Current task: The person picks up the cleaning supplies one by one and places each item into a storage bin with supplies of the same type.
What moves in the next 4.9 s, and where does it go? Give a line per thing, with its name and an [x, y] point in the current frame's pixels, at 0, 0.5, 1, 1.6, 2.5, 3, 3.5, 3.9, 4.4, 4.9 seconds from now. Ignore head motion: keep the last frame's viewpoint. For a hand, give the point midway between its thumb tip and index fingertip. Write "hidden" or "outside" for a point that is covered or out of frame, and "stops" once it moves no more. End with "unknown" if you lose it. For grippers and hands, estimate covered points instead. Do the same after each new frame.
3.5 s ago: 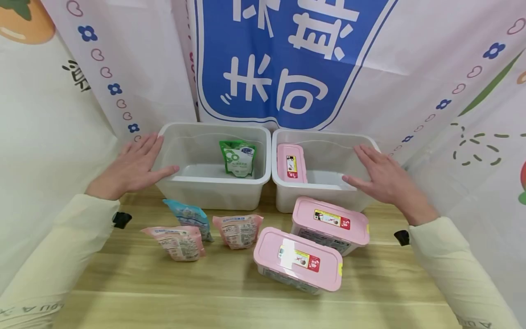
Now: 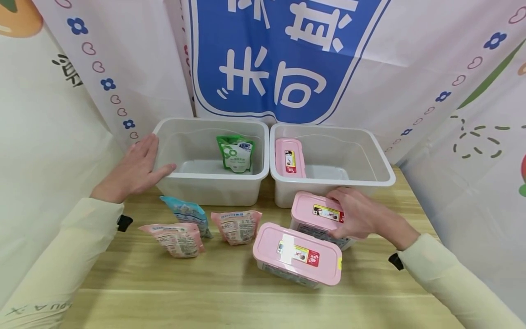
plastic box with pink lid: [328, 219] [330, 221] [339, 223] [350, 218] [362, 190] [363, 157] [354, 138] [349, 131] [344, 133] [337, 140]
right hand: [320, 216] [322, 221] [331, 223] [342, 218] [351, 185] [354, 148] [346, 128] [340, 121] [333, 124] [327, 131]

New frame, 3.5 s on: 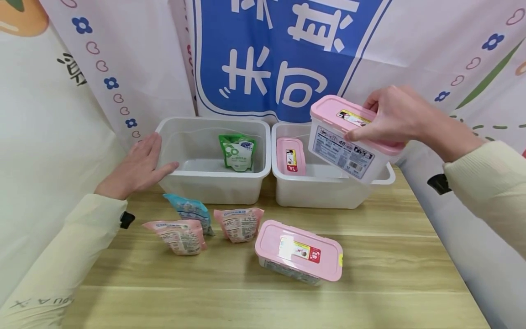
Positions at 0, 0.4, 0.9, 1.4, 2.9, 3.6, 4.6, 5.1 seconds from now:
plastic box with pink lid: [355, 136] [350, 130] [345, 132] [338, 139] [324, 153] [321, 155] stops
right hand: [347, 126] [341, 120] [334, 123] [328, 130] [313, 153] [312, 158] stops

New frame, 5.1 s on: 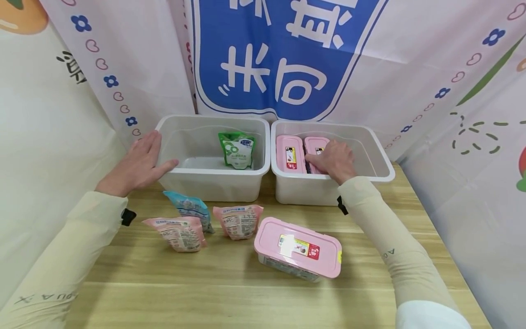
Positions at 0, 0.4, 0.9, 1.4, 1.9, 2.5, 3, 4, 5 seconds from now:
right hand: [309, 158] [309, 158] [309, 159] [310, 160] [315, 159] [319, 154] [312, 168] [301, 207] [291, 240]

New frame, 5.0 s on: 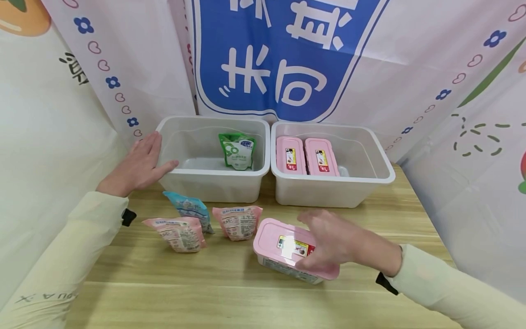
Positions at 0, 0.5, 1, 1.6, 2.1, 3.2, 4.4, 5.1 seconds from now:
plastic box with pink lid: [297, 250] [296, 251] [297, 250] [300, 250] [308, 247] [318, 235] [329, 216] [341, 198]
right hand: [291, 241] [286, 251] [287, 251] [289, 252] [297, 249] [307, 233] [317, 214] [326, 193]

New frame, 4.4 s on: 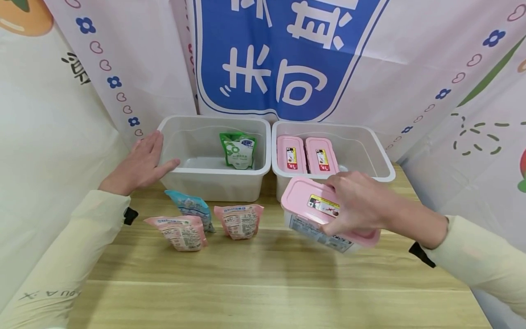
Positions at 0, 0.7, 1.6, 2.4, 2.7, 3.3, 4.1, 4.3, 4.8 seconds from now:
plastic box with pink lid: [330, 215] [341, 196] [358, 167] [366, 150] [371, 144] [379, 132] [376, 129] [373, 133] [368, 140]
right hand: [318, 213] [327, 191] [341, 160] [350, 141] [356, 137] [367, 123] [363, 119] [360, 122] [353, 132]

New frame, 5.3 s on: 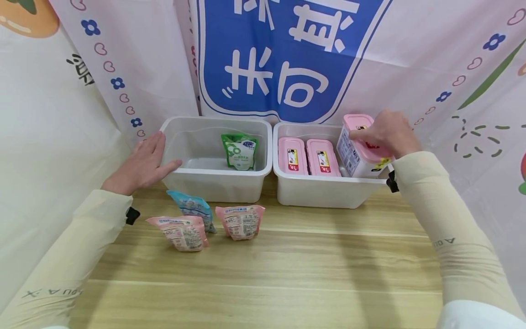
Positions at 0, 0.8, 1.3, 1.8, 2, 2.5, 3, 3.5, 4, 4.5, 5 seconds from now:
plastic box with pink lid: [363, 146] [359, 151] [356, 155] [354, 157] stops
right hand: [350, 139] [346, 149] [342, 153] [340, 154] [340, 152] [339, 153] [339, 157] [339, 158] [338, 160] [338, 164] [343, 167]

